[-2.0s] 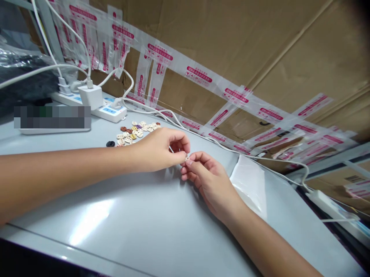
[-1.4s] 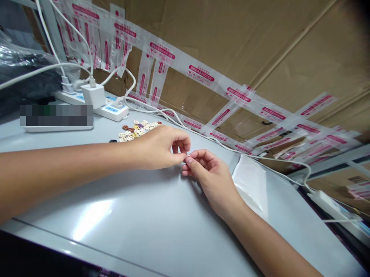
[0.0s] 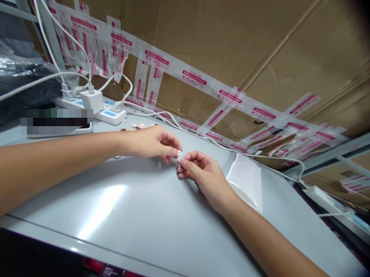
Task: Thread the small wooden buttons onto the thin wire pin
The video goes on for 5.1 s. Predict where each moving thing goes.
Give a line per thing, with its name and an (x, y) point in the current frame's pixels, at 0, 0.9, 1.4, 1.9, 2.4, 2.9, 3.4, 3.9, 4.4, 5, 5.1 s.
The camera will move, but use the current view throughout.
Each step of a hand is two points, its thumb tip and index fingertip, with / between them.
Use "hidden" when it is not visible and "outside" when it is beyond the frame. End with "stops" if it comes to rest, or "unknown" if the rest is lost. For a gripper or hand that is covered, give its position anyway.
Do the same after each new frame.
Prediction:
left hand: (179, 156)/(180, 155) (183, 154)/(182, 156) (183, 157)/(182, 157) (180, 158)/(184, 159) (180, 160)/(184, 163) (179, 162)/(182, 165) (177, 162)/(179, 166) (181, 160)/(183, 162) (182, 159)/(189, 161) stops

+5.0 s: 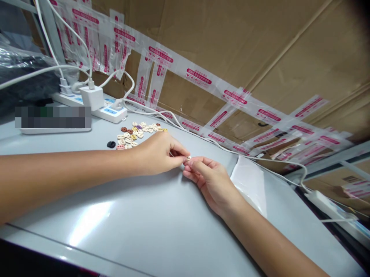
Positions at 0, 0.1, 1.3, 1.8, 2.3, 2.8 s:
small cream wooden buttons: (188, 158) (189, 158) hidden hidden hidden (220, 157)
left hand: (184, 160)/(192, 163) (183, 161)/(191, 163) (185, 165)/(180, 163) (179, 164)/(175, 166) (174, 163)/(174, 166) (183, 162)/(174, 156)
right hand: (186, 162)/(188, 163) (186, 161)/(188, 162) (184, 160)/(184, 164) (182, 162)/(183, 166) (183, 163)/(184, 167) (218, 163)/(222, 166)

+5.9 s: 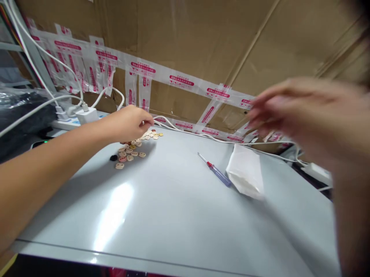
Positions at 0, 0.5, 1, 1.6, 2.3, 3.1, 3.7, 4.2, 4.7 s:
small screwdriver with blue and red handle: (216, 171) (203, 157) (192, 153) (189, 152) (185, 157) (186, 162) stops
small pale wooden button: hidden hidden hidden (173, 146) (177, 148) (180, 152) stops

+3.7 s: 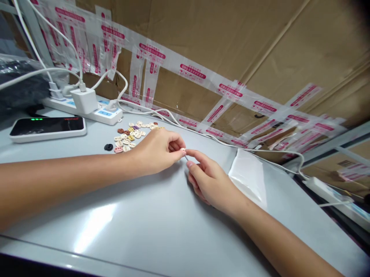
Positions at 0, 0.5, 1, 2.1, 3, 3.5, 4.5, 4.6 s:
small screwdriver with blue and red handle: (187, 160) (187, 160) (188, 157) (197, 172) (196, 176) (202, 161) hidden hidden
small pale wooden button: (183, 150) (182, 150) (185, 148) (186, 147) (182, 147) (178, 156) hidden hidden
left hand: (185, 153)/(185, 153) (185, 153)/(182, 156) (190, 151)/(184, 153) (190, 151)/(188, 153) (186, 151)/(184, 154) (180, 161)/(179, 166) (177, 156)/(177, 161) (175, 153)/(175, 159)
right hand: (186, 161)/(178, 154) (186, 160)/(178, 155) (186, 158)/(180, 153) (187, 154)/(183, 153) (185, 157)/(179, 152) (207, 165)/(203, 170) (187, 167)/(182, 167) (187, 166)/(182, 167)

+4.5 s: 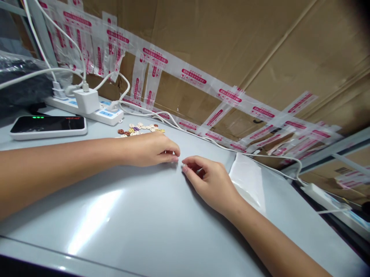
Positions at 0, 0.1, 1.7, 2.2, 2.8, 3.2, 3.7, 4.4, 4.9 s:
right hand: (186, 169)/(181, 169) (186, 169)/(181, 169) (187, 168)/(183, 170) (186, 169)/(183, 170) (182, 166)/(185, 161) (181, 166)/(185, 163) (180, 166)/(183, 164) (180, 166)/(185, 162) (179, 165)/(185, 160)

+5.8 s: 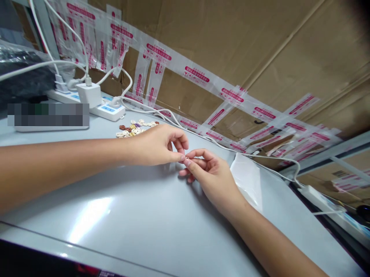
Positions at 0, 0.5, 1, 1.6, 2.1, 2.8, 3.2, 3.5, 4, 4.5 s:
thin white wire pin: (174, 148) (172, 151) (171, 154) (175, 147) (180, 149) (187, 151) (186, 153) (173, 144) stops
left hand: (187, 159)/(185, 153) (168, 156)/(167, 159) (167, 156)/(167, 157) (175, 152)/(177, 155) (175, 150)/(182, 151) (186, 152)/(186, 151) (187, 153)/(185, 153) (187, 154)/(185, 154) (188, 155)/(185, 154) (189, 159)/(186, 157)
right hand: (181, 158)/(185, 160) (187, 154)/(192, 156) (186, 155)/(191, 157) (183, 158)/(188, 158) (182, 159)/(188, 159) (183, 159)/(186, 162) stops

